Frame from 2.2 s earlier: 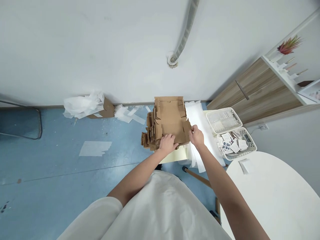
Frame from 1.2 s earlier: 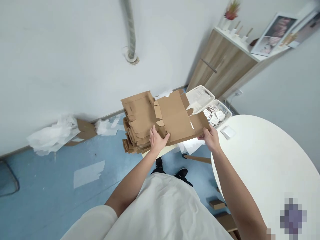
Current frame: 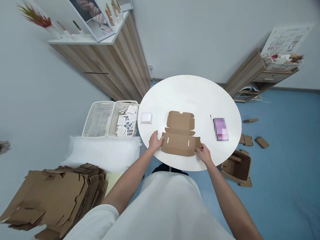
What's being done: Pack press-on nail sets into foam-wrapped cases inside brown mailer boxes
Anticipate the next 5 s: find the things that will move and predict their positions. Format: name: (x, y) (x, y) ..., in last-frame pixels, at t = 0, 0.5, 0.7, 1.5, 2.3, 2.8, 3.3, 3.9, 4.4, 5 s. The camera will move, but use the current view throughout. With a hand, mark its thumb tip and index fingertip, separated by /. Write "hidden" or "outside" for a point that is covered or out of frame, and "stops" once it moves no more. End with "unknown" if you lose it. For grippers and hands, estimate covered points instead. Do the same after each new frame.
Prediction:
left hand: (163, 138)/(158, 132) (170, 157)/(175, 149) (169, 153)/(175, 148) (174, 150)/(178, 132) (165, 151)/(158, 138) (169, 146)/(166, 136) (166, 142)/(167, 141) (166, 142)/(165, 141) (171, 155)/(170, 134) (172, 154)/(170, 134)
right hand: (198, 149)/(198, 144) (194, 133)/(196, 128) (191, 129)/(192, 125) (194, 134)/(191, 130) (187, 152)/(185, 133) (185, 154)/(183, 136) unknown

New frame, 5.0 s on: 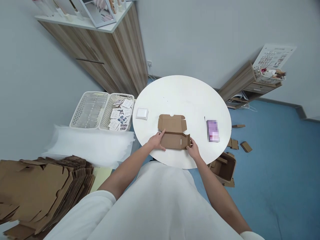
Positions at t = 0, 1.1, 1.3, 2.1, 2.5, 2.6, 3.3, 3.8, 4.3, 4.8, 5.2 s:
brown cardboard mailer box: (173, 132) (178, 130) (178, 130) (185, 124) (185, 124) (185, 124) (185, 124) (185, 124) (185, 124) (184, 125) (184, 123)
white foam-wrapped case: (142, 113) (142, 113) (142, 113) (142, 113) (142, 113) (142, 113) (147, 118) (183, 132) (185, 133) (188, 131) (188, 131)
left hand: (165, 151)/(165, 132) (169, 147)/(164, 135) (170, 147)/(165, 138) (173, 147)/(166, 137) (146, 127)/(141, 124) (143, 122)/(137, 118) (143, 122)/(142, 121) (179, 138)/(178, 133) (182, 141)/(180, 139) (169, 116)/(172, 120) (166, 116)/(173, 118)
right hand: (188, 147)/(190, 138) (186, 142)/(188, 140) (188, 143)/(189, 141) (196, 145)/(199, 140) (162, 134)/(162, 131) (153, 125)/(155, 124) (152, 122)/(154, 122) (187, 139)/(188, 137) (185, 139)/(184, 137) (201, 126)/(197, 124) (197, 127)/(194, 118)

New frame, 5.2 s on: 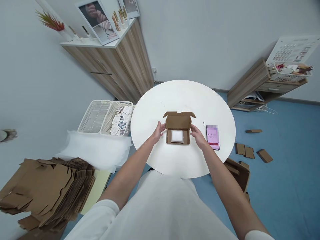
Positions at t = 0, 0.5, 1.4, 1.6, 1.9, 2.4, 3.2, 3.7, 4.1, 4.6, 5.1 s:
brown cardboard mailer box: (178, 129) (177, 138) (178, 145) (177, 146) (177, 146) (176, 144) (177, 142) (177, 144) (176, 146) (174, 151) (176, 151)
left hand: (159, 122)/(168, 124) (160, 131)/(166, 134) (167, 149)/(165, 143) (168, 149)/(166, 144) (166, 153)/(166, 147) (165, 145)/(164, 137) (165, 140)/(166, 136) (165, 145)/(165, 139) (166, 149)/(164, 144) (166, 151)/(163, 144) (166, 150)/(166, 142)
right hand: (192, 134)/(190, 124) (196, 136)/(189, 135) (189, 150)/(191, 146) (188, 150)/(190, 147) (187, 156)/(189, 148) (189, 144)/(188, 140) (190, 142)/(187, 139) (189, 149)/(188, 140) (187, 154)/(187, 149) (187, 155)/(191, 150) (183, 158)/(188, 151)

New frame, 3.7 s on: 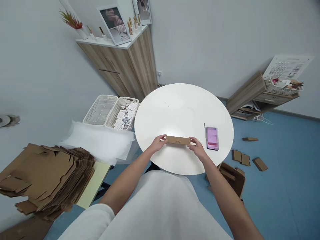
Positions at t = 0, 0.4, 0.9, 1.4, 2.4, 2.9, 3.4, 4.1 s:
brown cardboard mailer box: (178, 141) (177, 143) (174, 148) (177, 148) (266, 199) (271, 195) hidden hidden
left hand: (167, 141)/(167, 136) (167, 145)/(166, 141) (168, 147)/(164, 141) (167, 147)/(167, 139) (264, 197)/(259, 178) (247, 195)/(246, 187) (188, 161)/(187, 153) (131, 154)/(129, 148)
right hand: (189, 146)/(189, 138) (187, 150)/(187, 147) (187, 152)/(191, 149) (183, 155)/(188, 149) (278, 217)/(284, 217) (262, 206)/(262, 200) (199, 161)/(197, 157) (145, 148)/(144, 145)

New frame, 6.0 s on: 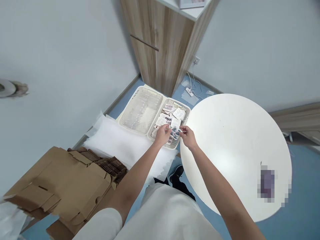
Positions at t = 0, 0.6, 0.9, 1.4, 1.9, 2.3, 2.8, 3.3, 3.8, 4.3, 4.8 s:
card of blue press-on nails: (175, 132) (233, 192) (251, 207) (255, 208) (254, 199) (255, 206) (245, 199) (219, 175) (195, 154) (191, 152) (191, 150)
left hand: (171, 130)/(170, 125) (226, 187)/(221, 184) (242, 204)/(235, 200) (246, 196)/(243, 192) (242, 193)/(237, 191) (242, 207)/(248, 187) (237, 205)/(237, 185) (211, 180)/(214, 163) (190, 159)/(191, 148) (187, 159)/(187, 147) (185, 159)/(186, 147)
right hand: (180, 133)/(180, 128) (241, 191)/(234, 181) (255, 211)/(246, 199) (261, 214)/(252, 203) (258, 207)/(251, 200) (260, 205)/(250, 197) (248, 206)/(247, 187) (220, 183)/(223, 169) (197, 161)/(199, 149) (193, 158)/(195, 147) (193, 163)/(196, 151)

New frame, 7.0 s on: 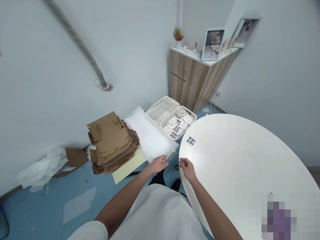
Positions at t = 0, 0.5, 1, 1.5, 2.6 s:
clear plastic case: hidden hidden (153, 115) (154, 116) (161, 117)
left hand: (169, 163)/(168, 157) (148, 121)/(150, 116) (148, 117)/(152, 112) (149, 117)/(152, 112) (154, 114)/(157, 111)
right hand: (181, 162)/(180, 160) (158, 127)/(159, 122) (152, 118)/(158, 116) (152, 120)/(160, 118) (164, 123)/(164, 121)

